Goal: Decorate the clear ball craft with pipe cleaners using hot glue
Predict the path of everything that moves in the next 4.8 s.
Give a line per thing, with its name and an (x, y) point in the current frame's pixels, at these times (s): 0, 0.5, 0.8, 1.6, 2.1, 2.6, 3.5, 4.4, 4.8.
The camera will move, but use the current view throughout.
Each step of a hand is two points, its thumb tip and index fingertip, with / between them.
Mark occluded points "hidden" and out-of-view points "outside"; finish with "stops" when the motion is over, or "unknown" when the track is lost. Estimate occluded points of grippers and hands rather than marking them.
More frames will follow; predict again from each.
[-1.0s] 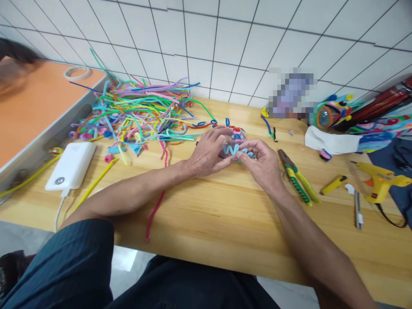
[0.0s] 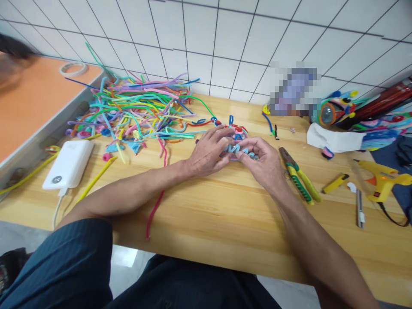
clear ball craft with pipe cleaner decorations: (235, 142) (235, 142) (236, 143) (236, 142) (235, 142) (235, 143) (232, 145) (228, 144) (226, 142)
light blue zigzag pipe cleaner: (238, 149) (239, 149) (238, 150) (236, 150) (236, 149) (236, 150) (231, 153) (231, 153) (231, 147)
left hand: (229, 154)/(235, 145) (229, 155)/(234, 145) (228, 151)/(234, 144) (232, 155)/(235, 145) (229, 154)/(234, 144) (230, 155)/(234, 146) (233, 158)/(232, 144) (231, 153)/(222, 137) (227, 150)/(217, 134)
right hand: (236, 153)/(237, 147) (240, 152)/(240, 148) (241, 150)/(240, 153) (238, 150)/(242, 151) (241, 150)/(248, 147) (242, 149)/(244, 146) (236, 150)/(248, 134) (232, 146)/(247, 142) (233, 149)/(239, 146)

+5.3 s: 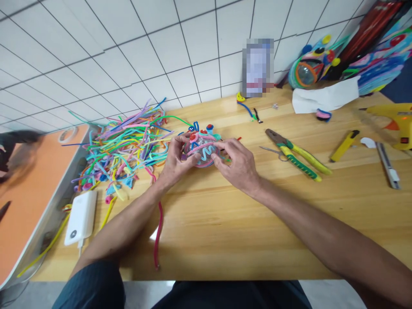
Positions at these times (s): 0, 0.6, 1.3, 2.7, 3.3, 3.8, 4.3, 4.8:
light blue zigzag pipe cleaner: (207, 153) (207, 153) (207, 155) (206, 156) (209, 155) (212, 158) stops
yellow hot glue gun: (399, 119) (399, 119) (399, 119) (399, 119) (399, 119) (402, 121) (369, 77) (248, 131)
left hand: (201, 156)/(189, 144) (202, 157)/(191, 145) (204, 161)/(193, 145) (206, 161)/(197, 142) (208, 160)/(198, 141) (211, 163)/(200, 142) (211, 163)/(202, 142) (213, 165)/(206, 142)
right hand: (213, 154)/(209, 148) (216, 150)/(212, 148) (216, 152)/(217, 150) (216, 151)/(219, 147) (243, 146)/(247, 145) (370, 124)/outside (336, 110)/(338, 112) (254, 141)/(265, 145)

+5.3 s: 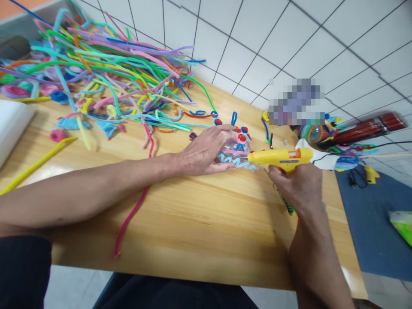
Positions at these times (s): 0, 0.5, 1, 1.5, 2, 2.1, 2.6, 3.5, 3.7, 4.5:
yellow hot glue gun: (285, 160) (285, 160) (293, 160) (388, 203) (359, 207) (353, 206) stops
right hand: (274, 167)/(281, 173) (276, 167)/(282, 172) (275, 166)/(283, 173) (357, 197)/(354, 208) (360, 206)/(374, 214) (364, 206)/(383, 213) (235, 164)/(234, 158) (240, 163)/(235, 158) stops

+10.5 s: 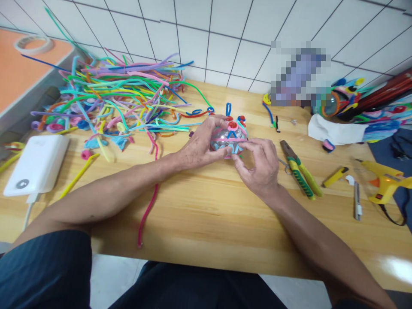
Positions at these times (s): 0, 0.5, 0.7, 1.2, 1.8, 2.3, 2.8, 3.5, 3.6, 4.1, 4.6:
left hand: (232, 153)/(229, 129) (235, 158)/(229, 127) (237, 156)/(228, 126) (233, 150)/(223, 122) (236, 152)/(227, 122) (236, 152)/(225, 123) (232, 145)/(220, 120) (232, 148)/(225, 122) (233, 149)/(225, 123) (235, 153)/(226, 124) (234, 153)/(224, 122)
right hand: (234, 154)/(236, 146) (234, 155)/(235, 147) (232, 157)/(232, 148) (245, 147)/(243, 144) (240, 148)/(238, 149) (238, 150)/(236, 149) stops

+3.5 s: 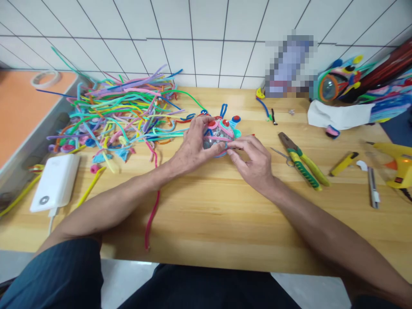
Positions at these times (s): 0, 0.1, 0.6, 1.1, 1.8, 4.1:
yellow hot glue gun: (400, 161) (400, 161) (400, 161) (400, 161) (400, 161) (384, 121)
left hand: (225, 147)/(216, 123) (226, 147)/(216, 123) (229, 152)/(217, 125) (228, 151)/(215, 122) (226, 149)/(213, 122) (219, 141)/(215, 121)
right hand: (230, 150)/(225, 148) (230, 149)/(226, 148) (231, 149)/(226, 151) (231, 148)/(225, 150) (231, 147)/(227, 146) (343, 132)/(340, 138)

